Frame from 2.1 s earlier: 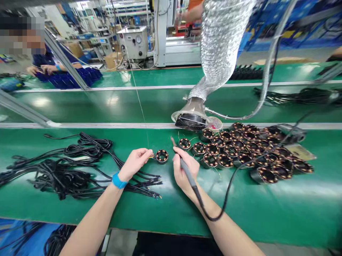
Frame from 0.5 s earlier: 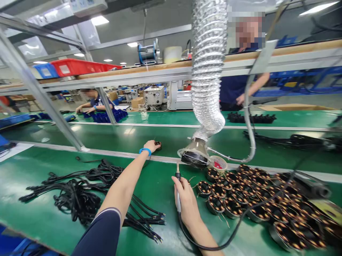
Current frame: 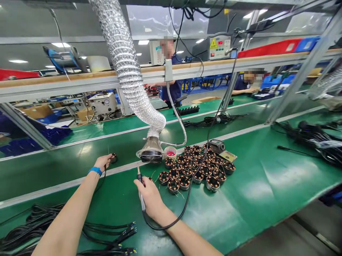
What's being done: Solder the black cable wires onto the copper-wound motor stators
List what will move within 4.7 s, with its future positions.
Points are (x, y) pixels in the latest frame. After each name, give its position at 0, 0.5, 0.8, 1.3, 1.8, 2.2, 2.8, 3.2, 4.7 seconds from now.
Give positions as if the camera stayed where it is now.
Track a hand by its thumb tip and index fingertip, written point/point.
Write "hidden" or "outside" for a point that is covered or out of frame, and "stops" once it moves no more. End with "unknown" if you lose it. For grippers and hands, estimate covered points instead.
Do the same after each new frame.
soldering iron: (141, 191) (142, 188) (136, 197) (139, 204) (140, 203) (141, 204) (141, 202) (143, 198) (126, 201)
copper-wound motor stator: (113, 158) (123, 175) stops
copper-wound motor stator: hidden hidden (129, 194) (129, 205) (130, 205) (131, 206) (130, 204) (132, 200) hidden
black cable: (49, 213) (44, 216) (41, 218) stops
thin solder wire: (113, 151) (113, 151) (87, 164) (90, 170) (88, 168) (99, 163) (87, 165) stops
left hand: (116, 150)/(115, 158) (121, 171)/(120, 177) (101, 185)/(104, 186) (123, 211)/(125, 217) (125, 200)/(125, 208) (124, 193)/(129, 197) (121, 196)/(123, 209) (124, 226)/(122, 229) (119, 203)/(120, 208)
right hand: (145, 193)/(135, 182) (143, 187)/(136, 178) (135, 196)/(127, 189) (131, 211)/(128, 198) (134, 208)/(129, 199) (135, 211)/(129, 200) (134, 210)/(130, 199) (136, 205)/(133, 193) (120, 200)/(112, 196)

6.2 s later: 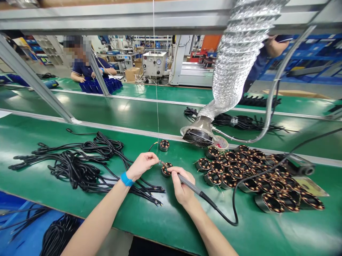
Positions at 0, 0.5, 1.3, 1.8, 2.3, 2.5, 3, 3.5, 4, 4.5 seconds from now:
soldering iron: (188, 183) (190, 183) (184, 180) (170, 172) (173, 175) (194, 186) (192, 187) (192, 185) (196, 186) (193, 185)
left hand: (161, 159)/(158, 163) (161, 159)/(158, 163) (160, 161)/(158, 164) (162, 166)/(159, 170) (160, 169)/(158, 172) stops
right hand: (174, 172)/(168, 171) (179, 173)/(172, 172) (173, 169)/(169, 165) (165, 167)/(160, 160) (168, 170)/(164, 162) (181, 174)/(174, 172) (178, 176)/(171, 178) (179, 175)/(171, 178) (183, 175)/(174, 176) (180, 174)/(173, 172)

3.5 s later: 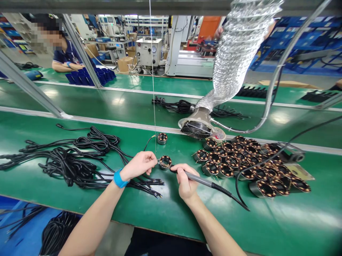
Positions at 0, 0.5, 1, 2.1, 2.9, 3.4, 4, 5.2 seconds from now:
soldering iron: (192, 176) (196, 177) (193, 176) (171, 171) (174, 168) (182, 171) (190, 187) (193, 184)
right hand: (179, 168)/(171, 170) (182, 167)/(173, 168) (180, 166)/(172, 165) (165, 167)/(162, 158) (166, 164)/(164, 155) (173, 164)/(172, 157) (176, 172)/(170, 175) (180, 170)/(173, 171)

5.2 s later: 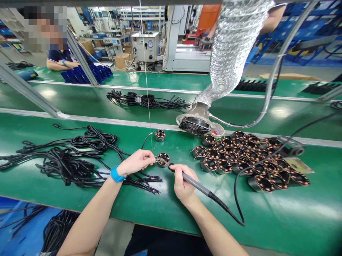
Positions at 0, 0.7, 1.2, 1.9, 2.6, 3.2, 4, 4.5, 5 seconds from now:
soldering iron: (190, 180) (188, 177) (188, 177) (185, 177) (171, 169) (179, 165) (189, 167) (190, 155) (183, 160)
copper-wound motor stator: (160, 135) (160, 135) (160, 135) (160, 135) (160, 135) (160, 135) (161, 130) (167, 107) (162, 105)
copper-wound motor stator: (163, 159) (163, 159) (163, 159) (163, 159) (162, 159) (166, 145) (167, 138) (171, 112) (165, 110)
thin solder wire: (149, 116) (149, 116) (150, 115) (147, 115) (146, 115) (152, 108) (157, 104) hidden hidden
left hand: (158, 159)/(154, 164) (155, 161)/(151, 162) (158, 158)/(155, 162) (158, 153)/(157, 158) (160, 154)/(157, 162) (162, 140)/(161, 146) (168, 144)/(164, 140) (175, 117)/(174, 114) unknown
right hand: (177, 167)/(170, 168) (178, 164)/(172, 160) (177, 163)/(171, 161) (175, 164)/(170, 160) (165, 164)/(162, 153) (174, 161)/(175, 149) (181, 159)/(184, 150) (179, 157)/(186, 147) (172, 160)/(178, 149)

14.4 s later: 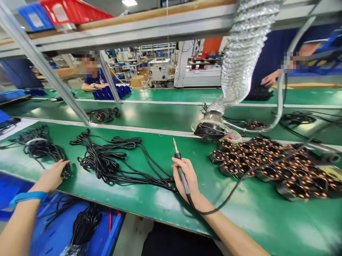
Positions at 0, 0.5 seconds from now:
soldering iron: (181, 171) (198, 171)
tied bundle of black cables: (44, 153) (64, 167)
right hand: (176, 168)/(172, 159) (198, 167)/(189, 156)

